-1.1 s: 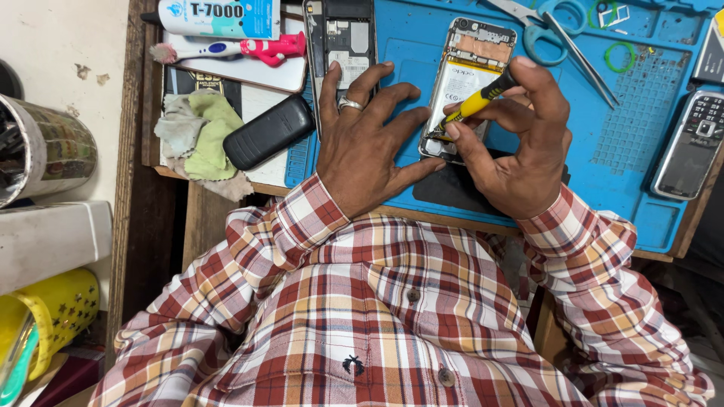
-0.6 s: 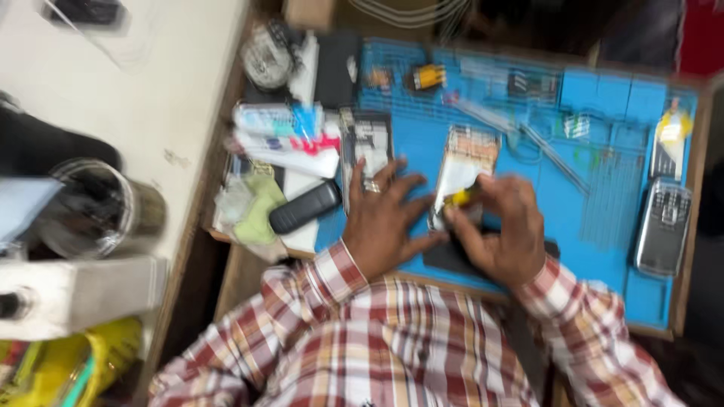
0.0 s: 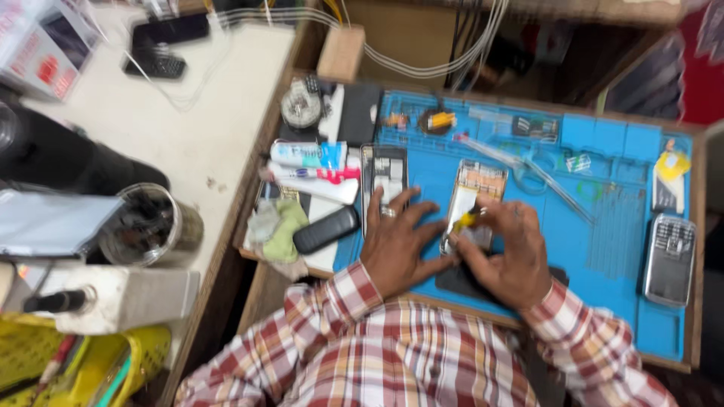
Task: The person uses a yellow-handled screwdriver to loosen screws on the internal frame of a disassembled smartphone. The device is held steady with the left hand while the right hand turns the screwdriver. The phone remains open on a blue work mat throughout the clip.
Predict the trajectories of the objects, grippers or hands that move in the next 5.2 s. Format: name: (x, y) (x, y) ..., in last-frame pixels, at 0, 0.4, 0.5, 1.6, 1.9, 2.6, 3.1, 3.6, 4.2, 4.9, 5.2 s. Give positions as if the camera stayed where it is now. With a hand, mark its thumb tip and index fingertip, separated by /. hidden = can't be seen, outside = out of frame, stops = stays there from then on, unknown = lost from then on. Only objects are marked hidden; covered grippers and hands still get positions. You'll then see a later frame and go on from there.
right hand: (457, 238)/(486, 197) (456, 233)/(492, 192) (456, 234)/(490, 194) (451, 237)/(486, 196) (450, 234)/(484, 192) (448, 235)/(482, 187) (451, 236)/(482, 185) (454, 236)/(483, 188) (453, 236)/(479, 193) (448, 237)/(468, 194) (444, 239)/(472, 191)

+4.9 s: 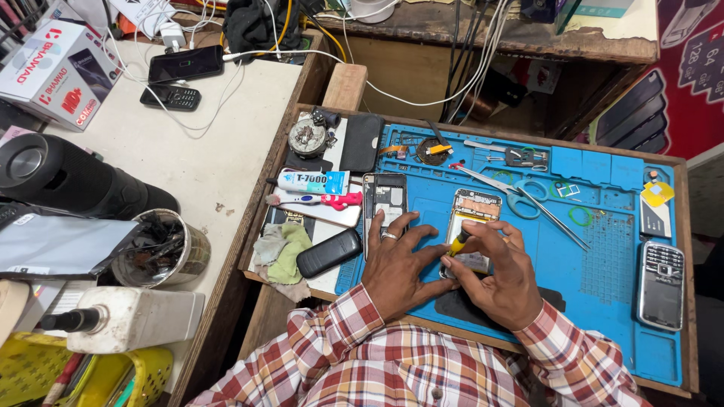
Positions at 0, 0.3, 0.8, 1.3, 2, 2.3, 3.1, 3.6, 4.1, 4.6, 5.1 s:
yellow and black screwdriver: (457, 245) (459, 244) (456, 245) (458, 243) (459, 246) (455, 248) (460, 246) (458, 248) (453, 251) (470, 240) (471, 237)
right hand: (449, 265)/(467, 225) (446, 267)/(471, 222) (448, 267)/(469, 223) (447, 265)/(469, 223) (442, 268)/(468, 226) (447, 266)/(465, 230) (445, 262)/(470, 226) (445, 262)/(467, 229) (446, 269)/(462, 234) (458, 260)/(488, 210) (461, 254)/(493, 208)

